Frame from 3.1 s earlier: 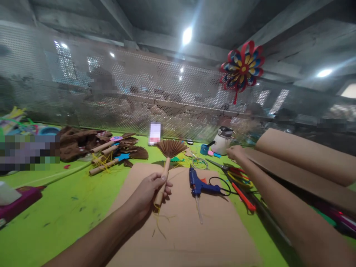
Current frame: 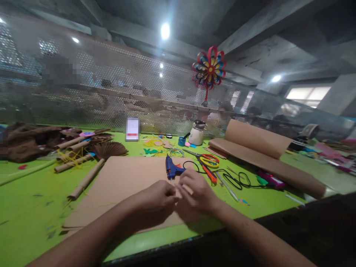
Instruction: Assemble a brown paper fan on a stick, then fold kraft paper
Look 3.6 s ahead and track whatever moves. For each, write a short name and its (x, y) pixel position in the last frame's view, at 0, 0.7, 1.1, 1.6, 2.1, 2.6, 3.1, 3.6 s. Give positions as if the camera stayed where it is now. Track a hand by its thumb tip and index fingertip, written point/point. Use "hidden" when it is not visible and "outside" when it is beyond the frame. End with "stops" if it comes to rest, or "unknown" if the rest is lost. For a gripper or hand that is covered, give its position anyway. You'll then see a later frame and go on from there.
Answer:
blue hot glue gun: (173, 169) (180, 164) (181, 163) (180, 164) (179, 156) (177, 149) (179, 153) (179, 152)
stack of kraft paper sheets: (133, 184) (133, 184) (133, 184) (144, 184) (149, 185) (153, 172) (153, 168) (153, 168)
right hand: (178, 185)/(180, 189) (187, 168)/(187, 164) (192, 166)/(190, 163) (189, 168)/(186, 162) unknown

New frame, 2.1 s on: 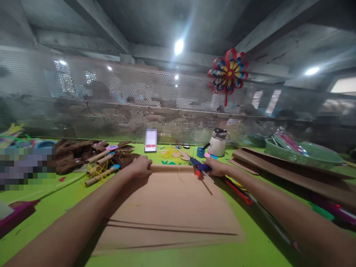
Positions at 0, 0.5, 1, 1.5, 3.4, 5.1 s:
blue hot glue gun: (200, 169) (198, 161) (201, 166) stops
stack of kraft paper sheets: (170, 202) (173, 186) (173, 183) stops
left hand: (151, 171)/(149, 169) (154, 164)/(154, 159) (155, 175)/(154, 167) (161, 187)/(158, 181) (161, 189)/(159, 187) (161, 190)/(159, 187)

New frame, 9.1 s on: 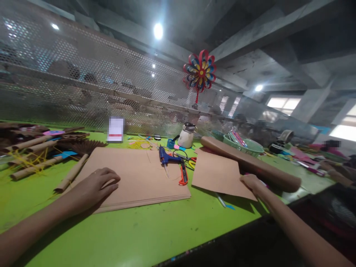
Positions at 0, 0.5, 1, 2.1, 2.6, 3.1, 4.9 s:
large curled kraft paper sheet: (253, 163) (253, 163) (253, 163) (255, 144) (241, 143) (241, 140) (222, 156)
left hand: (120, 183)/(119, 181) (120, 183)/(119, 181) (118, 183)/(119, 181) (120, 182)/(119, 181) (119, 181)/(119, 181) (119, 181)/(119, 182) (216, 176)/(215, 170)

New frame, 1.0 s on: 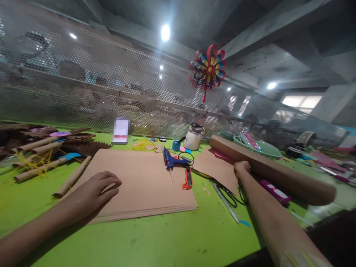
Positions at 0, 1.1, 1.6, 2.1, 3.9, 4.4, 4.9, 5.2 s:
small kraft paper sheet: (217, 171) (227, 185) stops
large curled kraft paper sheet: (270, 168) (274, 148) (256, 147) (257, 144) (234, 161) (252, 167) (263, 172) (256, 175)
pink paper sheet: (221, 156) (221, 156) (221, 156) (221, 156) hidden (237, 133) (238, 173) (232, 196)
left hand: (120, 188)/(121, 186) (121, 188)/(122, 186) (120, 187)/(121, 186) (120, 187)/(121, 186) (227, 183)/(225, 177) (219, 165)/(218, 165) (203, 174)/(202, 174) (195, 203)/(192, 204)
right hand: (233, 162)/(237, 162) (283, 152)/(287, 154) (277, 154)/(275, 152) (266, 159)/(266, 160) unknown

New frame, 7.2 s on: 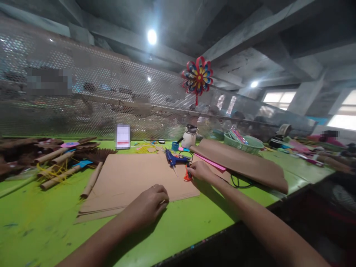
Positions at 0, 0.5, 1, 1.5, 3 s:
orange utility knife: (188, 174) (195, 176) (199, 181) stops
red and yellow scissors: hidden hidden hidden (202, 168) (202, 156)
right hand: (189, 168)/(194, 174) (198, 179)/(197, 174) (196, 177)/(199, 177) (203, 170)/(207, 170) (207, 145)/(209, 144)

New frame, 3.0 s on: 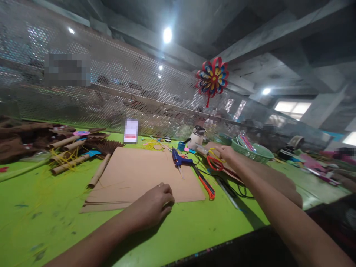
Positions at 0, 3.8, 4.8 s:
large curled kraft paper sheet: (261, 174) outside hidden
red and yellow scissors: (211, 159) (228, 173) (228, 173)
left hand: (174, 206)/(174, 211) (175, 200)/(176, 204) (214, 184)/(219, 155)
right hand: (215, 148)/(217, 147) outside (312, 137)/(301, 140)

